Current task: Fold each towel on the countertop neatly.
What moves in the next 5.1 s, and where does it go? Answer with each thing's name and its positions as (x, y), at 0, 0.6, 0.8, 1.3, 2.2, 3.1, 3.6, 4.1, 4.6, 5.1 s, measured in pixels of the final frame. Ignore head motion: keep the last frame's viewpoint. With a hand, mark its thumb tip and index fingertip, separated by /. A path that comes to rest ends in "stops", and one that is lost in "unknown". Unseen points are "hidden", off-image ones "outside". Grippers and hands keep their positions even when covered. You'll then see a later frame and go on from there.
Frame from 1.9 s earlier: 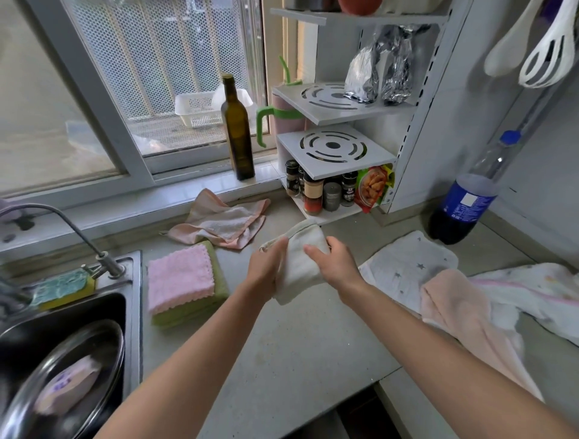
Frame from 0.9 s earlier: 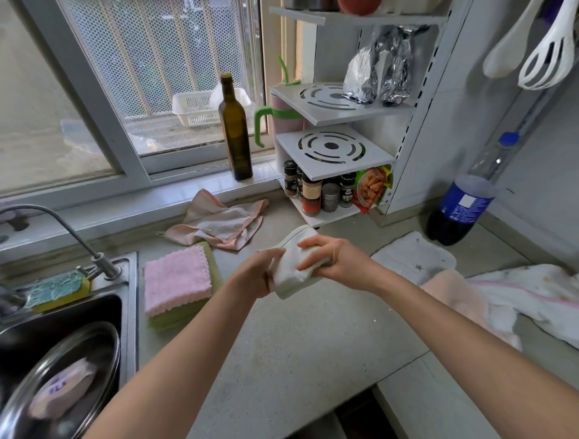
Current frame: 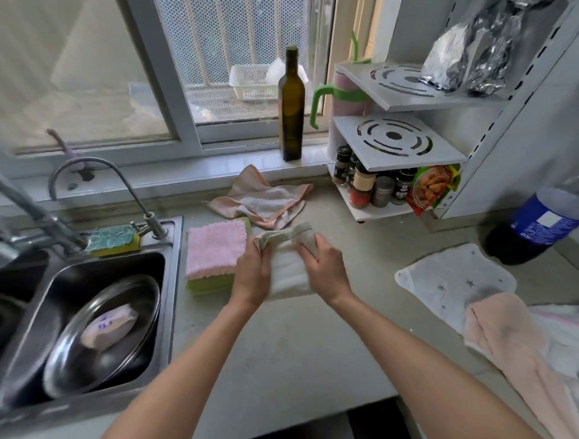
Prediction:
pale grey-white cloth: (288, 262) (230, 314) (228, 316) (233, 316) stops
pink patterned towel with orange trim: (262, 199) (262, 199) (262, 199) (262, 199) (260, 207) (370, 277) (401, 273) (394, 295) (386, 324) (376, 318)
left hand: (269, 240)/(267, 242) (217, 310)/(201, 297) (225, 318)/(218, 299) (222, 248)/(226, 245) (220, 203)/(222, 205) (328, 265)/(319, 258) (358, 228)/(346, 235) (331, 298)/(325, 303) (406, 313)/(402, 311) (474, 435)/(489, 404)
right hand: (299, 242)/(309, 253) (240, 312)/(244, 288) (225, 319)/(234, 294) (249, 246)/(253, 254) (251, 204)/(251, 205) (419, 267)/(423, 274) (499, 286)/(482, 288) (476, 371)/(448, 360) (500, 319)/(495, 325) (488, 308)/(488, 305)

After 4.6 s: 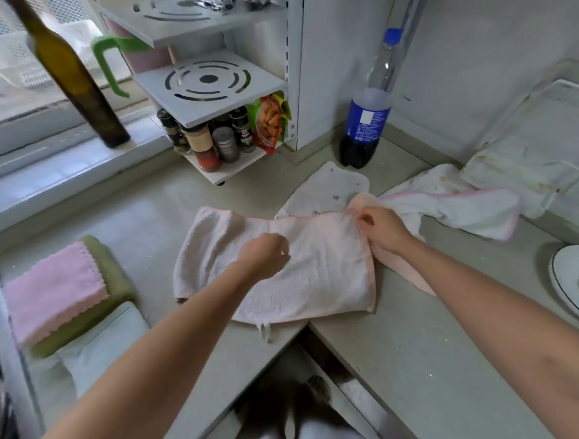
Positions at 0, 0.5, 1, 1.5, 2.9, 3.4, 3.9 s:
pink patterned towel with orange trim: (285, 267) (278, 265) (283, 261) (320, 254) (273, 266) (231, 234) (215, 180)
left hand: (287, 252)/(285, 251) (369, 318)/(374, 288) (373, 293)/(369, 291) (397, 270)/(391, 280) (213, 278)/(218, 277) (153, 218)/(160, 215) (143, 151)/(152, 162)
right hand: (359, 219)/(359, 225) (354, 212)/(355, 209) (368, 210)/(376, 212) (423, 205)/(434, 204) (250, 219)/(244, 216) (265, 177)/(262, 172) (274, 139)/(279, 147)

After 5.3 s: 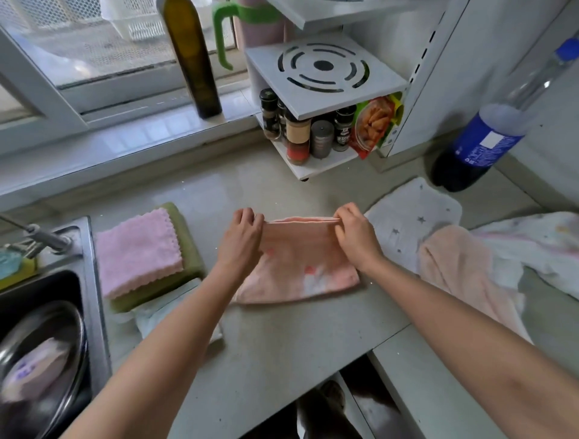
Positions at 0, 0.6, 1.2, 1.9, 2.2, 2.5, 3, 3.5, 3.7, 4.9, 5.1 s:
pink patterned towel with orange trim: (299, 261) (297, 267) (298, 272) (299, 271) (301, 271) (301, 269) (295, 268) (283, 270) (280, 270) (310, 240) (312, 240)
left hand: (260, 253)/(256, 227) (253, 290)/(259, 287) (256, 304)/(258, 305) (283, 274)/(285, 250) (293, 275)/(298, 250) (298, 275)/(290, 246) (262, 259)/(238, 241) (237, 249)/(235, 263) (233, 244)/(234, 255) (308, 227)/(304, 229) (312, 227)/(308, 229)
right hand: (343, 226)/(338, 224) (361, 301)/(358, 293) (363, 300)/(353, 293) (330, 255)/(343, 245) (345, 241)/(346, 251) (331, 242)/(341, 230) (322, 255)/(337, 231) (291, 267)/(289, 243) (291, 271)/(287, 242) (317, 212)/(314, 223) (318, 210)/(309, 210)

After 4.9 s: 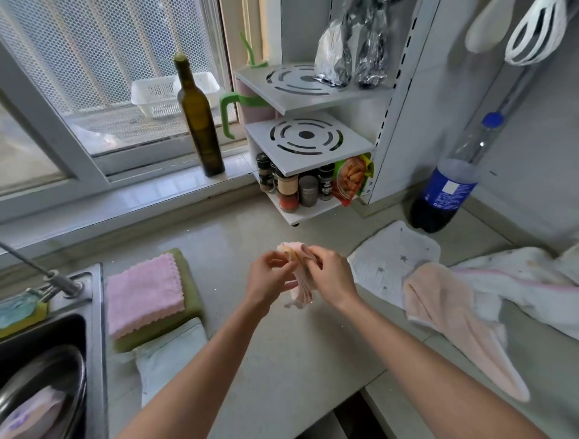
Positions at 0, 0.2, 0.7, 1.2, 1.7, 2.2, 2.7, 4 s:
pink patterned towel with orange trim: (299, 274) (299, 275) (303, 273) (326, 264) (331, 244) (295, 245) (147, 352) (152, 368)
left hand: (296, 263)/(293, 265) (299, 262)/(296, 264) (268, 273)/(272, 255) (299, 265)/(295, 269) (316, 260)/(316, 226) (263, 265)/(282, 240) (138, 313)/(163, 321) (164, 356)/(162, 340)
right hand: (303, 249)/(301, 259) (304, 247)/(297, 248) (308, 252)/(304, 253) (337, 224)/(345, 240) (338, 235)/(335, 238) (320, 214)/(322, 221) (179, 287)/(192, 294) (181, 352)/(178, 326)

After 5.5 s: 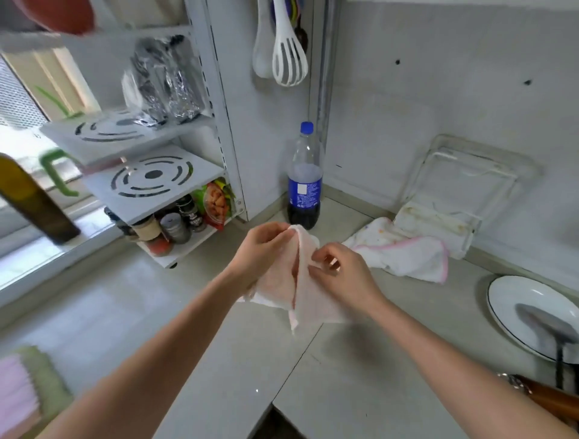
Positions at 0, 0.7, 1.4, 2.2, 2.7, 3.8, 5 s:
fluffy peach towel with white trim: (297, 279) (218, 332) (257, 299) (266, 348) (272, 341) (264, 341) (274, 338)
left hand: (293, 227)/(300, 234) (189, 274)/(176, 282) (211, 320)/(218, 319) (231, 320)/(221, 330) (233, 309)/(228, 310) (209, 320)/(209, 330) (240, 307)/(243, 317)
right hand: (308, 264)/(316, 262) (285, 284)/(282, 286) (305, 318)/(311, 325) (310, 312)/(318, 323) (310, 304)/(321, 297) (282, 325)/(285, 313) (314, 327)/(320, 325)

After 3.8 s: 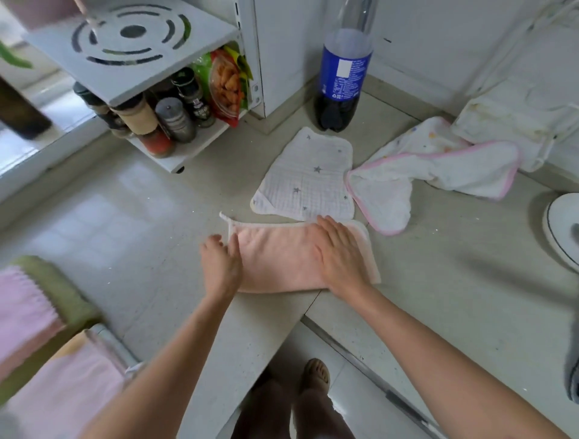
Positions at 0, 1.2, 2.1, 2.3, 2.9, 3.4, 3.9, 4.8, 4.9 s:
fluffy peach towel with white trim: (299, 257) (309, 254) (283, 227) (269, 216) (232, 242) (238, 214) (211, 245) (135, 285) (122, 278)
left hand: (233, 234)/(232, 244) (270, 221)/(272, 232) (277, 211)/(289, 219) (264, 203)/(269, 210) (216, 229)/(222, 215) (204, 195)/(219, 213) (183, 229)/(198, 229) (63, 281)/(71, 283) (48, 282)/(38, 280)
right hand: (317, 241)/(317, 228) (350, 244)/(354, 241) (285, 222)/(284, 221) (264, 254)/(255, 236) (279, 233)/(293, 238) (272, 168)/(286, 148) (261, 222)/(223, 217) (149, 230)/(164, 240) (140, 225)/(153, 231)

